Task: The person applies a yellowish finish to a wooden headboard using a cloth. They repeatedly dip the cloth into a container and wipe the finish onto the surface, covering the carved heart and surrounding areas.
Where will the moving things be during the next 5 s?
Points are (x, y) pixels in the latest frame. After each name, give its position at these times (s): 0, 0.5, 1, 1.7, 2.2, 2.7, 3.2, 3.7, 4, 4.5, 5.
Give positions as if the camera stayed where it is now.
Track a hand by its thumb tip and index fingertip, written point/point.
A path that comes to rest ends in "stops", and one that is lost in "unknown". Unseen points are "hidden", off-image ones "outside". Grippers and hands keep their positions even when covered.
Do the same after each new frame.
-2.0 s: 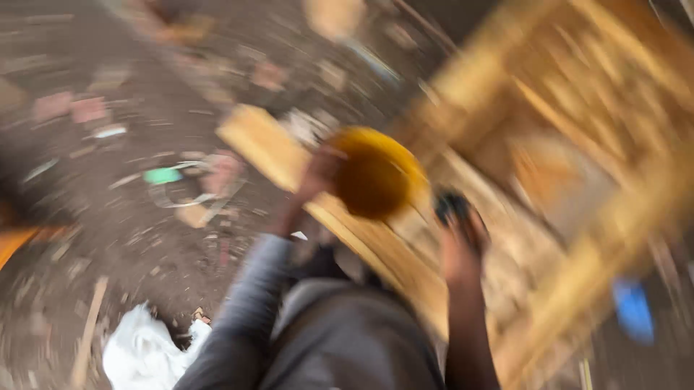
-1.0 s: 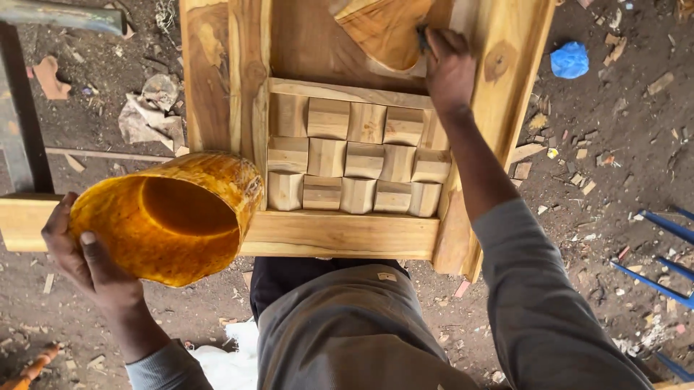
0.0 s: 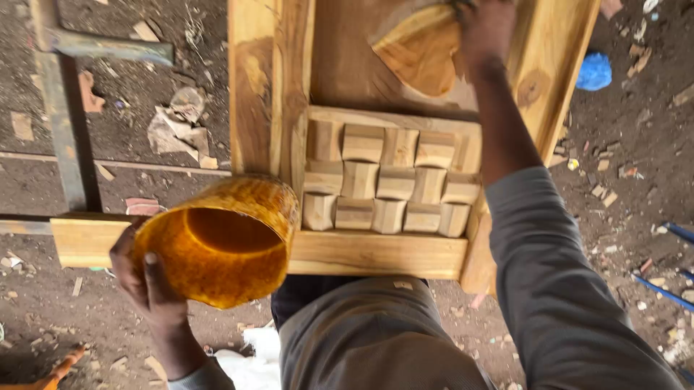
dark wadded cloth: hidden hidden (439, 3) (426, 11) (415, 17) (393, 17) (370, 17) (348, 17) (359, 40) (377, 80) (401, 93)

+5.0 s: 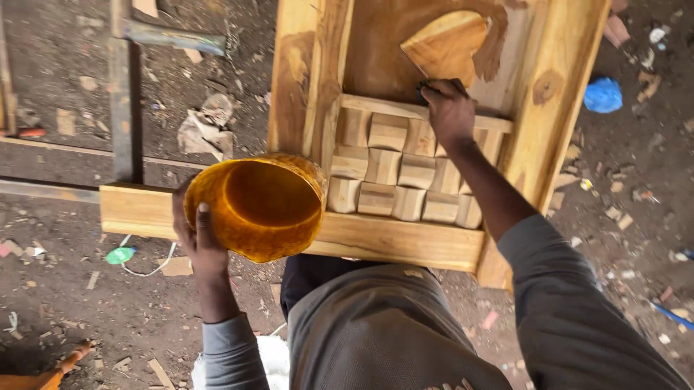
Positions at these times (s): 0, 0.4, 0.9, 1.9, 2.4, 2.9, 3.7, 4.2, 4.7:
yellow plastic container: (257, 207) (248, 206) (236, 205) (249, 203) (246, 204) (256, 207) (264, 204) (273, 198) (271, 199)
dark wadded cloth: (427, 89) (420, 90) (405, 74) (441, 98) (409, 87) stops
left hand: (202, 205)/(199, 179) (192, 211)/(192, 190) (181, 216)/(166, 197) (194, 207)/(192, 182) (192, 207)/(174, 191) (204, 206)/(205, 179) (212, 203)/(214, 177) (223, 197)/(214, 174) (222, 197)/(212, 175)
right hand: (427, 93)/(419, 86) (426, 97)/(413, 86) (412, 88)/(406, 81) (442, 93)/(442, 87) (401, 98)/(390, 87) (410, 88)/(417, 80) (353, 80)/(354, 74) (357, 78)/(352, 70) (352, 75)/(359, 60)

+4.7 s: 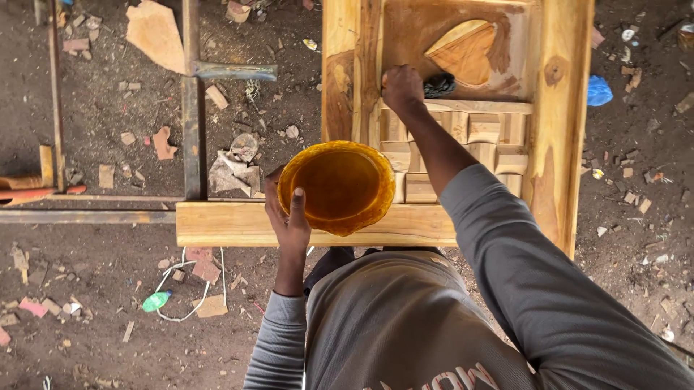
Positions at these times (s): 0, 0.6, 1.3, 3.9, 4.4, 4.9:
yellow plastic container: (336, 187) (329, 190) (325, 188) hidden (432, 171) (446, 157)
dark wadded cloth: (439, 85) (439, 85) (439, 85) (516, 258) (612, 325) (636, 330)
left hand: (297, 188)/(282, 174) (292, 192)/(280, 172) (285, 191)/(260, 176) unknown
right hand: (382, 86)/(386, 73) (651, 211)/(641, 202) (468, 142)/(482, 130) (489, 249)/(505, 233) (586, 315)/(589, 302) (634, 330)/(630, 323)

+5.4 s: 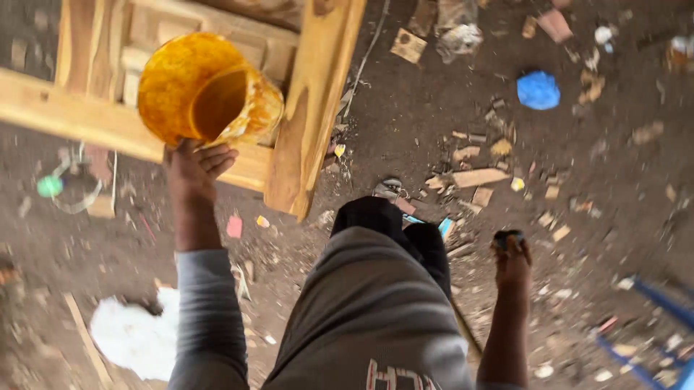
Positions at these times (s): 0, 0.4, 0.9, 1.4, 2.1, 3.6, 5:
yellow plastic container: (208, 91) (209, 98) (206, 101) (206, 100) (194, 97) (212, 86) (233, 96)
dark wadded cloth: (507, 242) (537, 132) outside outside outside outside outside
left hand: (188, 134)/(195, 134) (206, 140)/(201, 140) (189, 132)/(194, 138) (192, 136)/(196, 148) (180, 139)/(201, 150) (232, 92)/(228, 136) (239, 113)/(233, 146)
right hand: (511, 236)/(518, 231) (540, 120)/(544, 113) outside outside (287, 5)/(267, 6) outside/(281, 4) outside

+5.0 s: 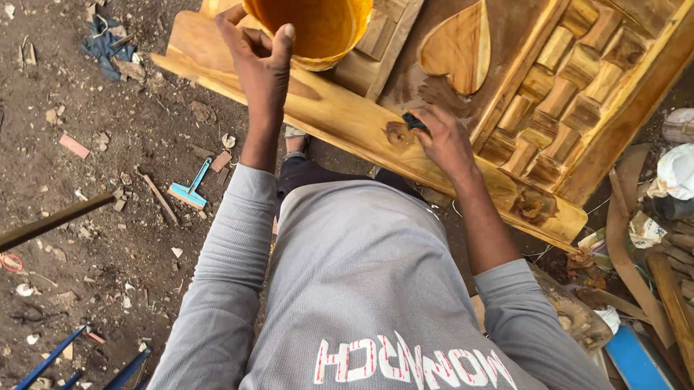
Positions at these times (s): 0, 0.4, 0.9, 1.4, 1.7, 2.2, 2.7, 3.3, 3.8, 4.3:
yellow plastic container: (309, 24) (317, 26) outside outside outside outside outside outside outside outside
dark wadded cloth: (415, 122) (420, 118) (428, 76) (362, 20) (341, 25) (350, 22) (355, 13) outside outside outside
left hand: (287, 27)/(246, 6) (292, 28)/(250, 7) (294, 28)/(252, 4) (300, 26)/(259, 4) (302, 23)/(259, 4) (311, 10)/outside (311, 11)/outside (316, 9)/outside (308, 26)/(259, 3) (311, 26)/(259, 1)
right hand: (411, 134)/(410, 110) (414, 125)/(414, 109) (439, 78)/(433, 61) (358, 32)/outside (342, 39)/(331, 8) (357, 39)/(331, 20) (368, 27)/(338, 22) outside outside outside

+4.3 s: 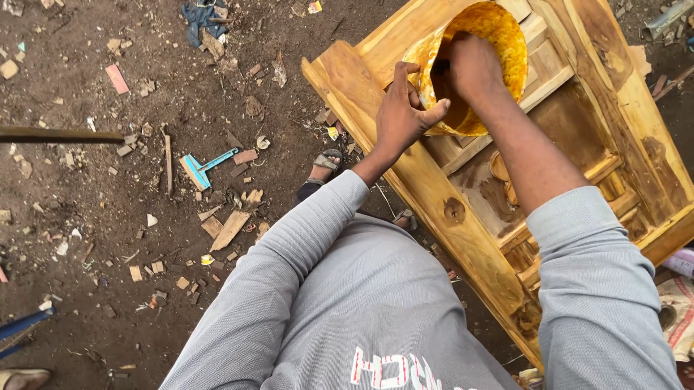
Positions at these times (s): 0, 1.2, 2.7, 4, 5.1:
yellow plastic container: (466, 69) (508, 121) (553, 236) stops
dark wadded cloth: (441, 67) (453, 182) (477, 168) (497, 176) (498, 187)
left hand: (447, 105)/(415, 68) (432, 96)/(399, 76) (290, 318)/(287, 315) (318, 329)/(319, 329) (325, 312)/(329, 314)
right hand: (447, 64)/(445, 55) (458, 191)/(457, 176) (486, 169)/(480, 162) (501, 179)/(501, 172) (500, 187)/(502, 179)

